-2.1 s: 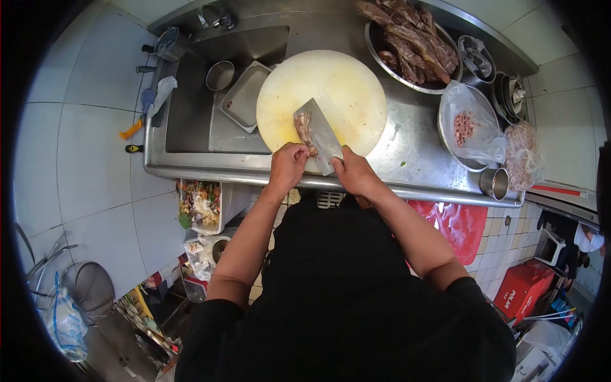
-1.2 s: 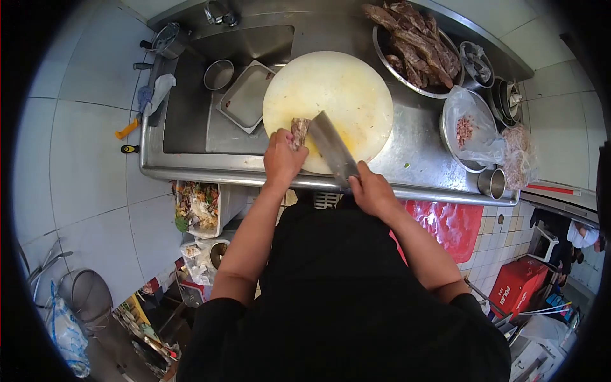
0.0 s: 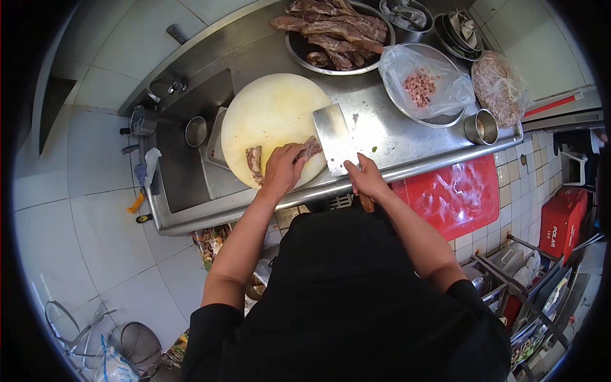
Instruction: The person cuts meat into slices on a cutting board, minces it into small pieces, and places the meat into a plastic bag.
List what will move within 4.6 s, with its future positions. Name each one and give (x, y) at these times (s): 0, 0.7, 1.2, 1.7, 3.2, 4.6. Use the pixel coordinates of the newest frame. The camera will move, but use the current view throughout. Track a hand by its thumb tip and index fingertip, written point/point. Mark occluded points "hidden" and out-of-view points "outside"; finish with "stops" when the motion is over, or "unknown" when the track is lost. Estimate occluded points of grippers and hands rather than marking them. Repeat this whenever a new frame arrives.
steel cleaver: (336, 139) (336, 148) (334, 150) (322, 141) (315, 158) (308, 165)
left hand: (304, 160)/(302, 147) (302, 158)/(303, 149) (303, 156)/(302, 149) (297, 159)/(298, 153) (292, 163)/(292, 161) (289, 174)/(288, 168)
right hand: (344, 162)/(350, 167) (348, 171)/(347, 168) (347, 171)/(349, 168) (336, 161)/(342, 158) (328, 175)/(333, 173) (317, 180)/(322, 177)

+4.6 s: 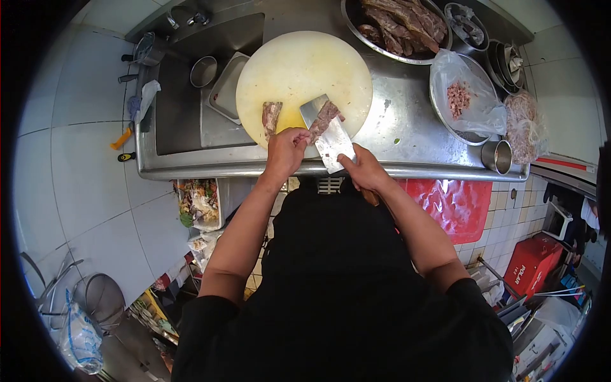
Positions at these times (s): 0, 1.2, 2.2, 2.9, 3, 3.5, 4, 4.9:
steel cleaver: (329, 137) (370, 109) (326, 117) (325, 108) (322, 104) (325, 118) (316, 102) (320, 114)
reddish-brown piece of meat: (323, 120) (327, 124) (318, 124) (314, 124) (314, 123) (314, 127) (315, 125) (309, 126)
left hand: (307, 141)/(307, 134) (314, 134)/(317, 116) (317, 124)/(317, 114) stops
right hand: (337, 156)/(339, 153) (385, 138)/(392, 138) (361, 155)/(362, 149) (357, 138)/(357, 131) (356, 138)/(356, 130) (361, 153)/(360, 145) (342, 128)/(347, 119) (353, 146)/(352, 136)

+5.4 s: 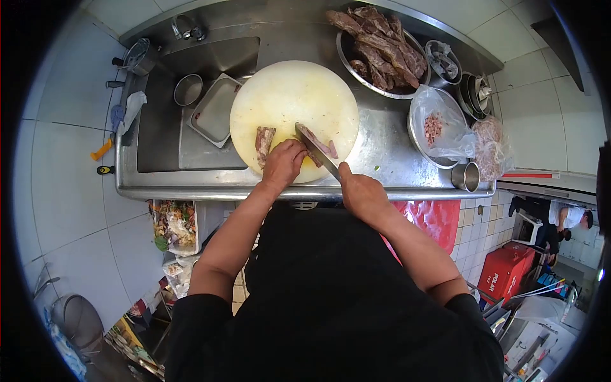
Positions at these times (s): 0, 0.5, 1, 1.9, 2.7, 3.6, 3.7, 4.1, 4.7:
steel cleaver: (318, 152) (316, 154) (323, 141) (315, 150) (306, 141) (305, 147) (299, 134) (299, 138) (299, 146)
fat-streaked piece of meat: (264, 144) (264, 144) (264, 138) (304, 159) stops
left hand: (304, 153)/(305, 149) (305, 155)/(305, 150) (295, 151)/(292, 144) (292, 160)/(297, 150) (293, 163)/(297, 153) (293, 154)/(295, 151) (293, 156)/(295, 152) (293, 157)/(295, 152) (287, 148)/(288, 143)
right hand: (350, 186)/(347, 175) (345, 183)/(345, 176) (348, 173)/(353, 164) (344, 186)/(342, 175) (332, 174)/(332, 165) (331, 180)/(332, 171) (327, 166)/(328, 156) (326, 171)/(326, 163) (325, 181)/(326, 166)

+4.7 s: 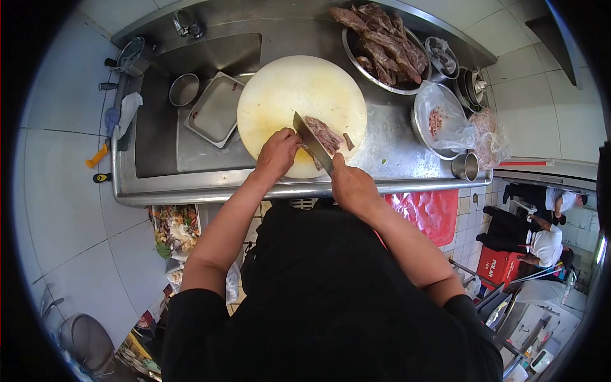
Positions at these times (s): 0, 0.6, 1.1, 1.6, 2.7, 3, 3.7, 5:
steel cleaver: (313, 142) (309, 141) (330, 124) (362, 122) (385, 158) (365, 150) (349, 137) (325, 117)
left hand: (299, 145)/(299, 140) (298, 143)/(299, 139) (310, 147)/(308, 134) (321, 150)/(324, 140) (314, 137)/(337, 128) (313, 157)/(315, 131) (328, 155)/(314, 127) (319, 145)/(317, 134)
right hand: (341, 177)/(340, 162) (336, 179)/(336, 164) (347, 156)/(354, 151) (375, 157)/(381, 153) (390, 189)/(393, 186) (377, 184)/(380, 177) (367, 173)/(368, 166) (351, 154)/(350, 148)

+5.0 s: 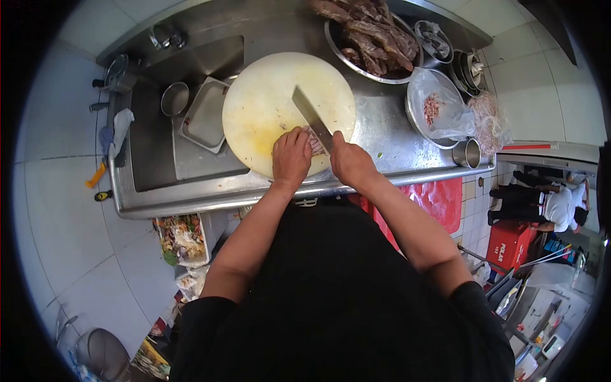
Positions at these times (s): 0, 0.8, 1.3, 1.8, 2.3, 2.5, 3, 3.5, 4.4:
steel cleaver: (312, 117) (317, 129) (319, 138) (317, 127) (312, 135) (309, 123) (314, 140) (316, 142) (316, 145)
right hand: (341, 153)/(341, 146) (346, 168)/(344, 161) (351, 182)/(348, 173) (347, 170)/(345, 159) (341, 177)/(339, 167) (338, 160)/(336, 150) (346, 186)/(343, 176) (348, 185)/(346, 173) (347, 189)/(344, 178)

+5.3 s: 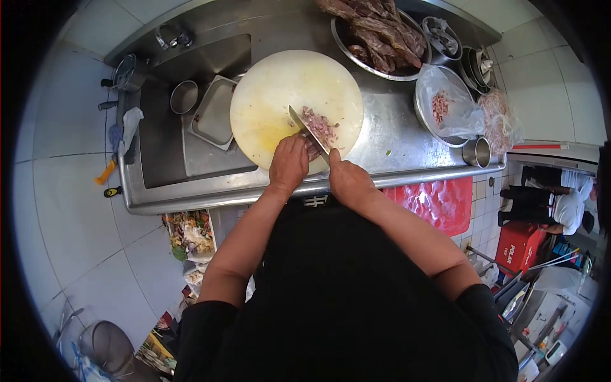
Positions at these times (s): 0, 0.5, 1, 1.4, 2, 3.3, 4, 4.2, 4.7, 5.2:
steel cleaver: (309, 134) (313, 140) (312, 133) (316, 149) (313, 144) (305, 145) (302, 146) (300, 139) stops
left hand: (304, 149)/(303, 140) (304, 150)/(303, 139) (302, 148)/(301, 140) (301, 149)/(301, 142) (300, 149)/(299, 142) (295, 151)/(296, 144) (300, 162)/(299, 151) (300, 164)/(300, 153) (296, 162)/(295, 152) (296, 164)/(295, 153)
right hand: (339, 171)/(337, 165) (344, 178)/(344, 170) (346, 170)/(344, 158) (345, 182)/(344, 176) (347, 182)/(344, 173) (336, 184)/(334, 176) (333, 185)/(333, 177) (330, 176)/(330, 167) (328, 178)/(329, 170) (324, 178)/(326, 169)

